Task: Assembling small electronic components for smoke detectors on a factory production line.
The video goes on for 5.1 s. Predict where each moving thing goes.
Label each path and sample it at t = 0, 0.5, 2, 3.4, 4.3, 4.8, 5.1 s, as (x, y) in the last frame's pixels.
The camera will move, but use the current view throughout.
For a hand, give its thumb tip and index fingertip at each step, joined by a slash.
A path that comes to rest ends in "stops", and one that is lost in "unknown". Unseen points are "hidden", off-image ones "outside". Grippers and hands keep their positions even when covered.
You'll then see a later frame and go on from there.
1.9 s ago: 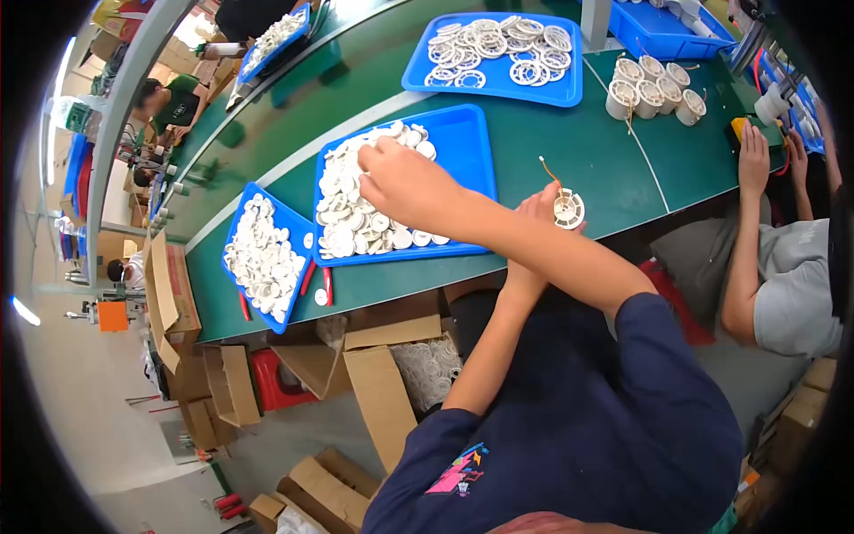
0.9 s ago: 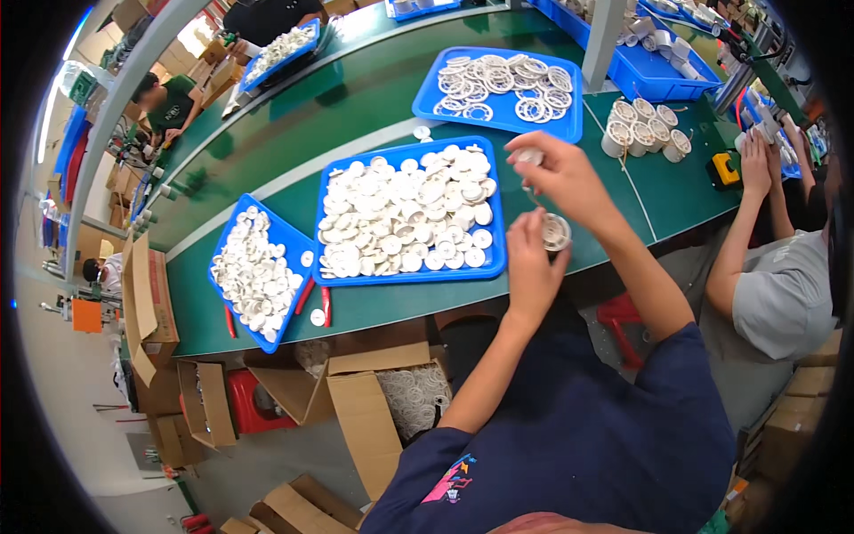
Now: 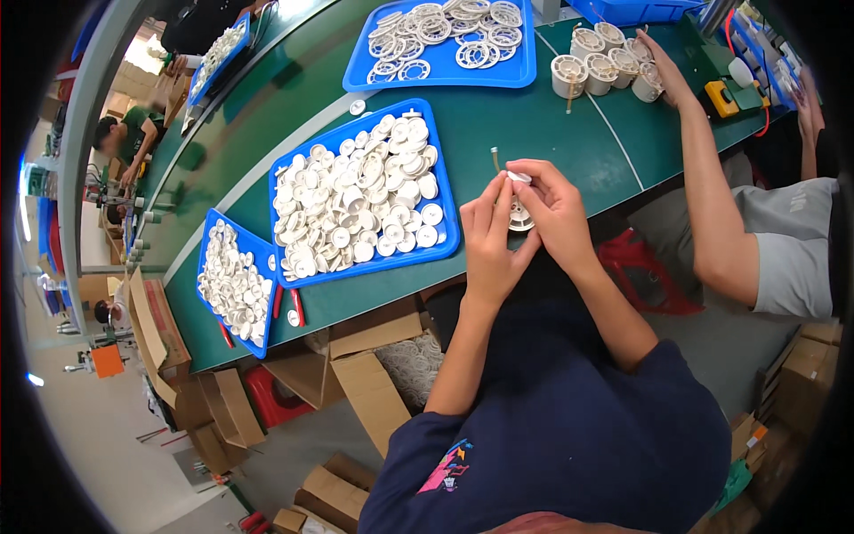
white cylindrical housing with wire: (520, 214) (525, 208) (498, 203) (513, 181) (517, 183) stops
small white plastic disc: (518, 176) (526, 191) (493, 195) (507, 172) (517, 180) stops
white slotted plastic ring: hidden hidden hidden (494, 117) (518, 181) stops
left hand: (534, 225)/(512, 179) (535, 224)/(501, 169) (517, 218)/(478, 188) (531, 201)/(489, 173) (527, 209)/(494, 176) stops
right hand: (517, 187)/(510, 169) (524, 205)/(525, 181) (453, 67)/(459, 61) (493, 131)/(493, 107) (523, 203)/(510, 159) stops

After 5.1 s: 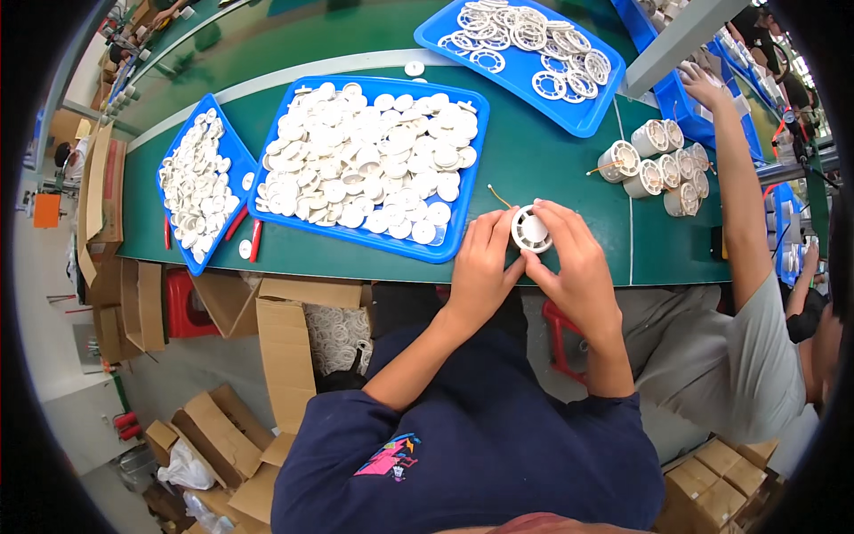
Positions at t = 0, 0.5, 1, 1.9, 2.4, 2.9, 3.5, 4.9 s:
white cylindrical housing with wire: (531, 230) (533, 229) (532, 230) (532, 225) (529, 223) (531, 227) (531, 235) (564, 199)
left hand: (523, 254)/(516, 208) (525, 254)/(517, 204) (521, 254)/(518, 202) (537, 248)/(518, 201) (521, 245)/(515, 206) (538, 251)/(519, 201) (547, 257)/(521, 207) (546, 250)/(526, 189)
right hand: (530, 252)/(538, 207) (529, 252)/(537, 201) (527, 252)/(541, 205) (519, 244)/(535, 199) (517, 241)/(539, 199) (513, 243)/(534, 203) (512, 254)/(537, 212) (552, 218)/(578, 204)

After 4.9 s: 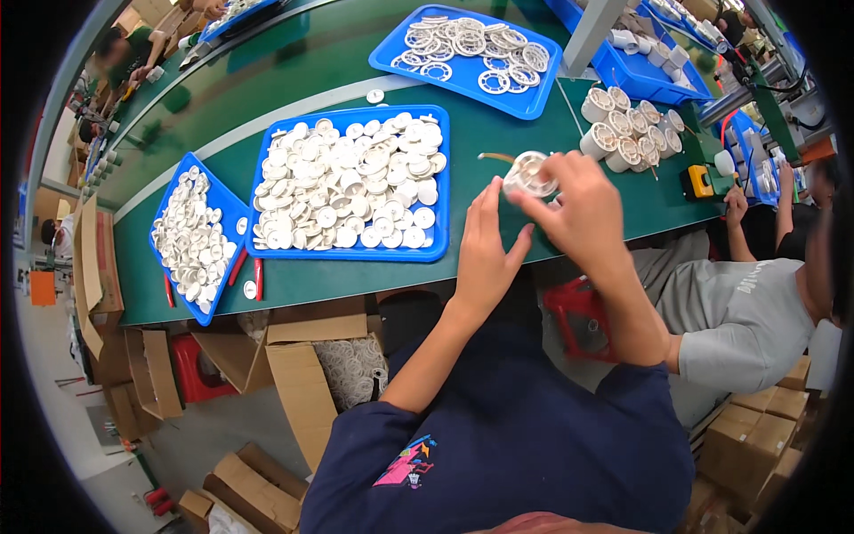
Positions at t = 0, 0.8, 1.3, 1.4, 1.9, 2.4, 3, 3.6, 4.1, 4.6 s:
white cylindrical housing with wire: (531, 176) (501, 209) stops
left hand: (528, 229)/(495, 177) (466, 401)/(509, 294) (553, 237)/(526, 226) (563, 213)/(535, 202) (737, 318)/(754, 288) (504, 369)/(455, 380) (270, 420)/(188, 458) outside unknown
right hand: (524, 196)/(544, 178) (513, 242)/(550, 200) (521, 306)/(581, 233) (534, 265)/(595, 200) (676, 227)/(722, 202) (668, 237)/(713, 208) (666, 240)/(707, 197) (688, 269)/(718, 220) unknown

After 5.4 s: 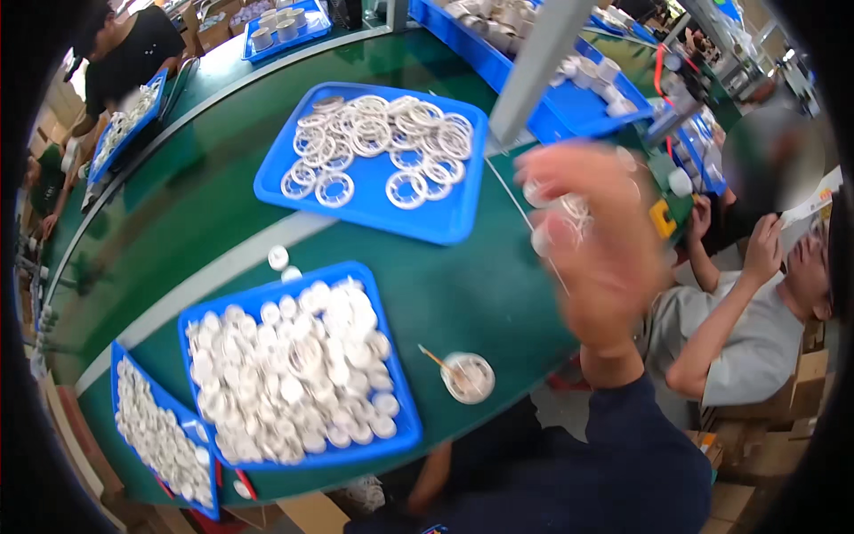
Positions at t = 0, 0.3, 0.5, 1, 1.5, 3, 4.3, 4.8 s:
small white plastic disc: (278, 256) (278, 256) (278, 256) (274, 235) (338, 248) (344, 498) (248, 493) (266, 501)
red-handled cutting pliers: (232, 475) (232, 475) (232, 475) (232, 475) (232, 475) (232, 475) (227, 480) (244, 533)
blue tray of white rings: (374, 158) (366, 148) (363, 146) (376, 140) stops
left hand: (453, 402)/(451, 396) (459, 394)/(458, 386) (455, 386)/(453, 376) (480, 457)/(466, 442) (479, 424)/(447, 407) (327, 516)/(314, 490) (257, 492)/(240, 487) (242, 522)/(227, 515)
right hand: (539, 229)/(539, 175) (431, 221)/(420, 198) (417, 223)/(400, 205) (284, 231)/(267, 237) (345, 268)/(337, 238) (357, 504)/(338, 491) (253, 498)/(246, 485) (267, 524)/(265, 520)

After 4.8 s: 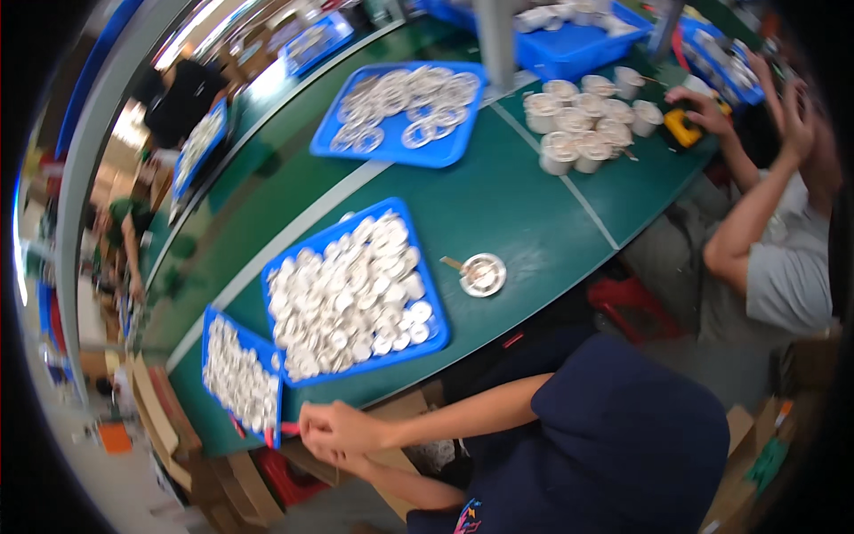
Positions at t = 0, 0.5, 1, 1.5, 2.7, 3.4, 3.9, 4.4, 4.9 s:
small white plastic disc: (322, 427) (338, 427) (358, 427) (388, 436) (398, 431) (413, 417) hidden hidden hidden
small white plastic disc: (305, 409) (305, 409) (305, 409) (305, 409) (305, 409) (305, 409) (305, 409) (313, 417) (377, 427)
red-handled cutting pliers: (284, 430) (355, 433) (416, 437) (427, 423) (431, 424) (427, 393) (432, 383) (442, 402) (422, 414)
left hand: (297, 447)/(286, 443) (304, 449)/(306, 431) (351, 433)/(340, 415) (387, 438)/(373, 425) (394, 431)/(385, 421) (406, 415)/(414, 410) (322, 408)/(306, 407) (318, 413)/(305, 417) (388, 428)/(357, 418)
right hand: (310, 433)/(311, 431) (393, 442)/(388, 437) (440, 464)/(408, 437) (449, 436)/(413, 414) (443, 437)/(428, 420) (422, 395)/(421, 387) (429, 388)/(428, 381) (447, 413)/(430, 405) (437, 425)/(401, 397)

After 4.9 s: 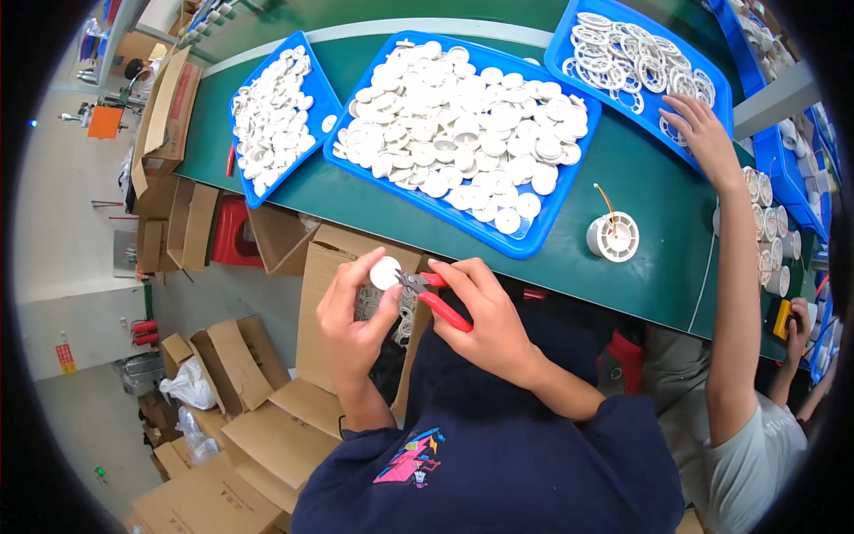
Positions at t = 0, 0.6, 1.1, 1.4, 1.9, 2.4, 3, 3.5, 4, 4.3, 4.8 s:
small white plastic disc: (386, 274) (403, 287) (385, 290) (378, 288) (401, 274) (394, 283) (296, 227) (290, 198) (284, 208) (294, 237) hidden
small white plastic disc: (531, 61) (531, 61) (531, 61) (531, 61) (531, 61) (531, 61) (531, 61) (525, 55) (519, 49) (517, 47) (529, 54)
red-handled cutting pliers: (432, 294) (447, 302) (425, 305) (409, 303) (421, 286) (412, 289) (320, 197) (327, 182) stops
left hand: (393, 283)/(375, 248) (417, 303)/(405, 261) (396, 302)/(387, 269) (382, 295)/(375, 275) (400, 275)/(403, 264) (385, 276)/(396, 275) (281, 231)/(295, 218) (291, 188)/(289, 189) (281, 207)/(286, 200) (289, 243)/(291, 228) (460, 168)/(419, 126)
right hand: (438, 318)/(434, 263) (446, 332)/(442, 269) (431, 329)/(427, 294) (412, 314)/(417, 301) (424, 295)/(433, 291) (406, 292)/(411, 299) (309, 218)/(316, 212) (474, 20)/(483, 21) (529, 68)/(517, 55) (523, 46)/(522, 43) (546, 62)/(540, 52)

